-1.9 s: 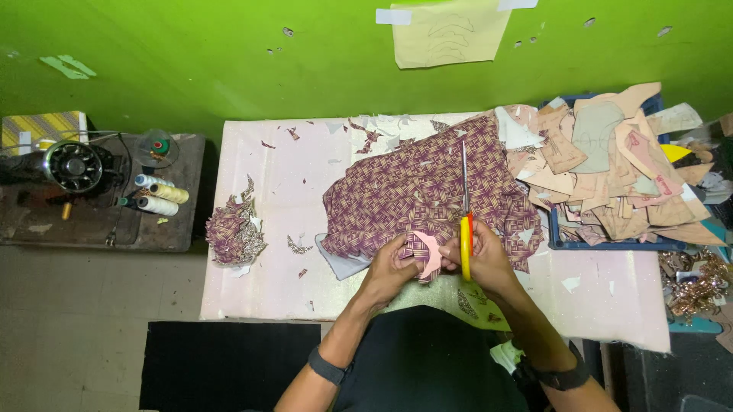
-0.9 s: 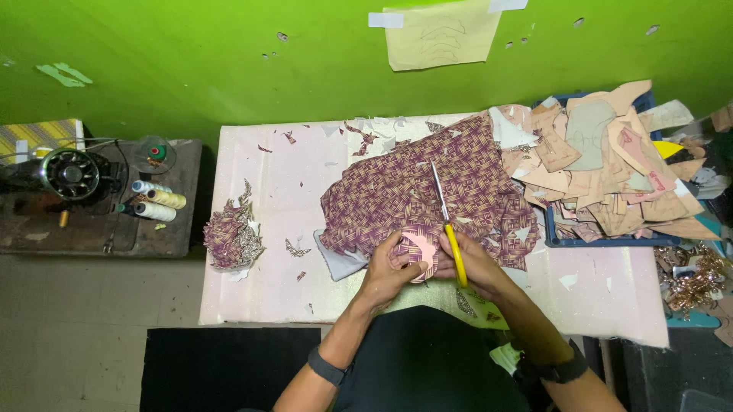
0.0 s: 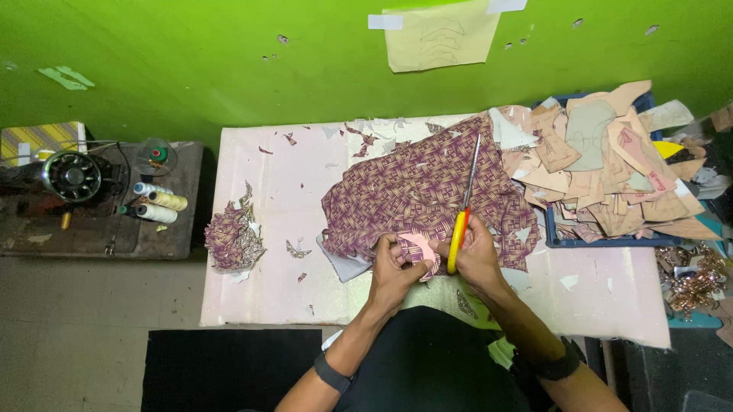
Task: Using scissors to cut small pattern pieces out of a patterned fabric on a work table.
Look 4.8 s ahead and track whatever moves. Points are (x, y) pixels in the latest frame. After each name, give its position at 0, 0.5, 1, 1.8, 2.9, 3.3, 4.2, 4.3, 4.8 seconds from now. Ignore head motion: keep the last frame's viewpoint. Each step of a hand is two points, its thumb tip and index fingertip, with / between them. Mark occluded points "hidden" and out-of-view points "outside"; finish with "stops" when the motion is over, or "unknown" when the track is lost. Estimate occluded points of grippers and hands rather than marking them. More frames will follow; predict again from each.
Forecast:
scissors with yellow and red handles: (465, 211) (470, 210) (468, 211) (469, 212) (472, 275) (460, 322) (441, 299) (444, 297) (453, 294)
pink paper template with fabric piece: (425, 252) (429, 253) (428, 254) (428, 254) (419, 258) (415, 268) stops
large purple patterned fabric: (427, 196) (428, 196) (428, 196) (428, 197) (434, 198) (441, 194) (447, 193) (446, 189) (441, 194)
left hand: (429, 261)/(408, 238) (425, 261)/(419, 233) (418, 255)/(419, 231) (428, 270)/(426, 234) (418, 275)/(414, 237) (415, 287)/(411, 247) (415, 290)/(410, 246) (415, 287)/(410, 244) (415, 286)/(416, 250)
right hand: (434, 243)/(450, 223) (437, 241)/(455, 226) (436, 243)/(453, 225) (437, 245)/(455, 229) (472, 288)/(478, 298) (468, 314)/(458, 343) (455, 308)/(441, 332) (458, 309)/(448, 338) (467, 306)/(457, 326)

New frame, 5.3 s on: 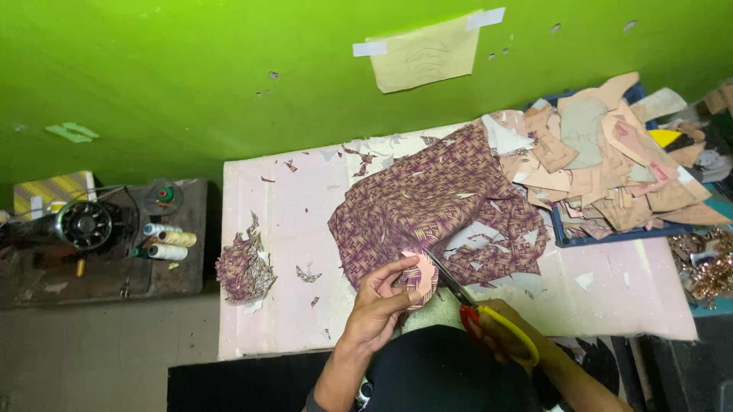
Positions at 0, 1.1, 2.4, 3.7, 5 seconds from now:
scissors with yellow and red handles: (468, 302) (477, 304) (472, 296) (431, 296) (589, 216)
pink paper template with fabric piece: (424, 276) (440, 295) (442, 310) (404, 319) (542, 221)
large purple patterned fabric: (433, 208) (438, 217) (435, 217) (426, 217) (435, 225)
left hand: (417, 296)/(418, 260) (444, 323)/(410, 265) (437, 337)/(434, 292) (391, 349)/(405, 300) (530, 251)/(544, 211)
right hand: (478, 309)/(480, 331) (501, 310)/(507, 338) (502, 293)/(502, 319) (468, 284)/(456, 322) (531, 251)/(543, 242)

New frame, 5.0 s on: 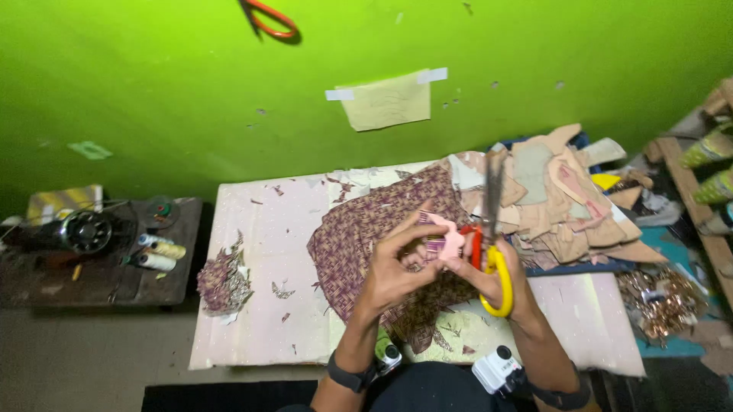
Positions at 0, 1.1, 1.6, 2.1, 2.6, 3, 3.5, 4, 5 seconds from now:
scissors with yellow and red handles: (489, 237) (556, 218) (599, 173) (595, 166) (578, 182) (561, 187) (573, 171) (570, 177) (554, 186)
pink paper template with fabric piece: (448, 239) (511, 224) (522, 199) (519, 187) (523, 200) (513, 208) (503, 206) (513, 213) (486, 203)
left hand: (435, 264)/(442, 230) (510, 228)/(505, 208) (481, 204)/(490, 195) (493, 202)/(486, 199) (517, 207)/(506, 189) (509, 218)/(502, 192) (497, 216)/(487, 201) (509, 223)/(500, 210) (489, 213)/(469, 203)
right hand: (443, 266)/(455, 259) (526, 236)/(537, 222) (547, 190)/(574, 182) (546, 182)/(570, 173) (540, 195)/(561, 182) (528, 195)/(540, 186) (528, 195)/(554, 187) (531, 193)/(553, 181) (513, 213)/(534, 196)

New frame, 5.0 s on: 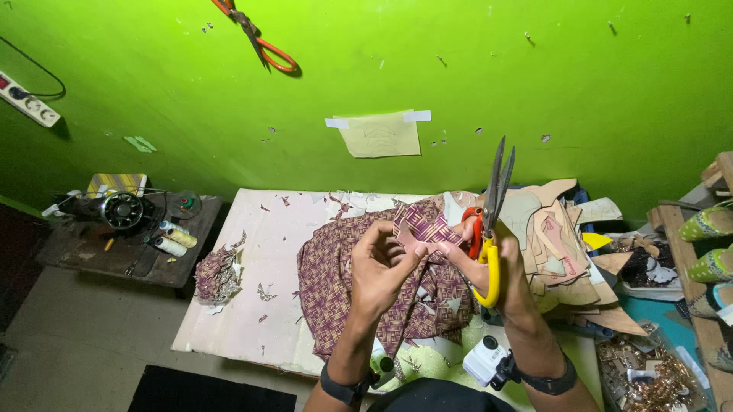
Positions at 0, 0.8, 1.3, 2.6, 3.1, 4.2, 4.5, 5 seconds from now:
scissors with yellow and red handles: (487, 233) (461, 301) (458, 293) (459, 300) (461, 300) (463, 298) (494, 301) (506, 263)
pink paper template with fabric piece: (421, 237) (404, 225) (407, 228) (409, 232) (407, 230) (415, 238) (399, 253) (428, 294)
left hand: (422, 247)/(407, 234) (410, 235)/(400, 210) (411, 242)/(403, 215) (413, 245)/(407, 217) (412, 245)/(405, 216) (419, 252)/(414, 219) (398, 272)/(403, 233) (419, 315)/(436, 278)
right hand: (445, 251)/(468, 239) (466, 323)/(451, 312) (462, 314)/(446, 305) (468, 323)/(459, 315) (448, 323)/(464, 319) (455, 324)/(467, 315) (508, 329)/(487, 321) (466, 296)/(476, 281)

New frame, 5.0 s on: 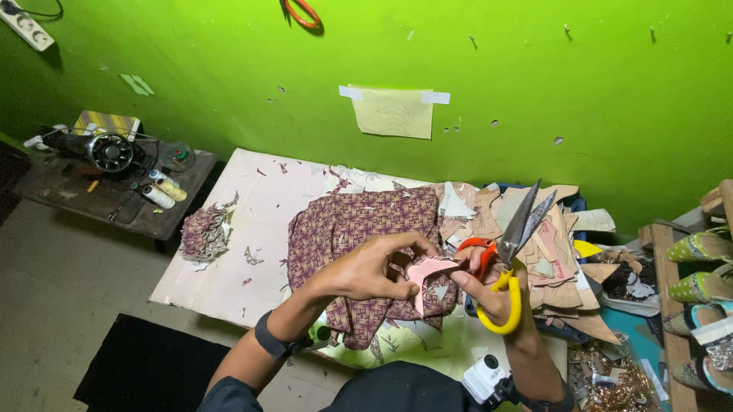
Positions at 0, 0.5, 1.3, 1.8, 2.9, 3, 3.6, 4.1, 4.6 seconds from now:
scissors with yellow and red handles: (505, 254) (509, 257) (502, 320) (486, 327) (471, 327) stops
pink paper template with fabric piece: (423, 272) (429, 275) (397, 264) (394, 278) (394, 293) (394, 292) (398, 299) (400, 303) (404, 304)
left hand: (412, 290)/(435, 257) (414, 288)/(447, 259) (376, 279)/(424, 260) (375, 287)/(425, 278) (372, 300)/(423, 303) (374, 297)/(425, 301) (379, 306)/(429, 307) (382, 309)/(433, 310) (384, 311)/(438, 312)
right hand: (460, 280)/(472, 267) (464, 268)/(477, 268) (513, 339)/(500, 334) (498, 355)/(495, 337) (495, 355)/(490, 336) (498, 356)/(494, 340) (498, 362)/(486, 340) (500, 360)/(483, 341) (503, 358)/(486, 342)

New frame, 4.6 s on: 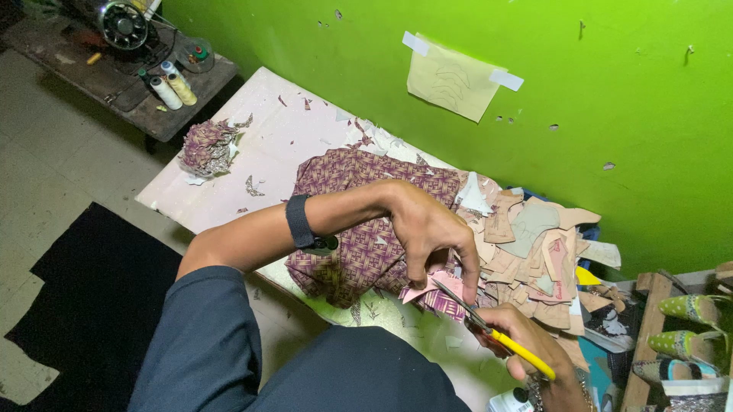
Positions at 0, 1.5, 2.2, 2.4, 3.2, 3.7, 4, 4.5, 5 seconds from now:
scissors with yellow and red handles: (484, 327) (483, 315) (448, 293) (450, 294) (443, 284) (443, 285) (442, 283) (489, 258) (474, 255)
pink paper template with fabric piece: (436, 286) (423, 220) (428, 222) (429, 219) (437, 233) (440, 234) (436, 233) (426, 231) (417, 245)
left hand: (414, 288)/(470, 304) (416, 233)/(446, 199) (425, 240)/(450, 200) (426, 239)/(447, 195) (435, 253)/(453, 205) (438, 254)/(458, 207) (433, 253)/(454, 206) (434, 250)/(439, 199) (408, 248)/(386, 192)
right hand: (519, 363)/(488, 341) (497, 347)/(480, 333) (448, 314)/(443, 316) (456, 318)/(441, 311) (446, 313)/(432, 298) (441, 315)/(436, 303) (437, 315)/(436, 301) (446, 271)/(457, 271) (434, 267)/(451, 263)

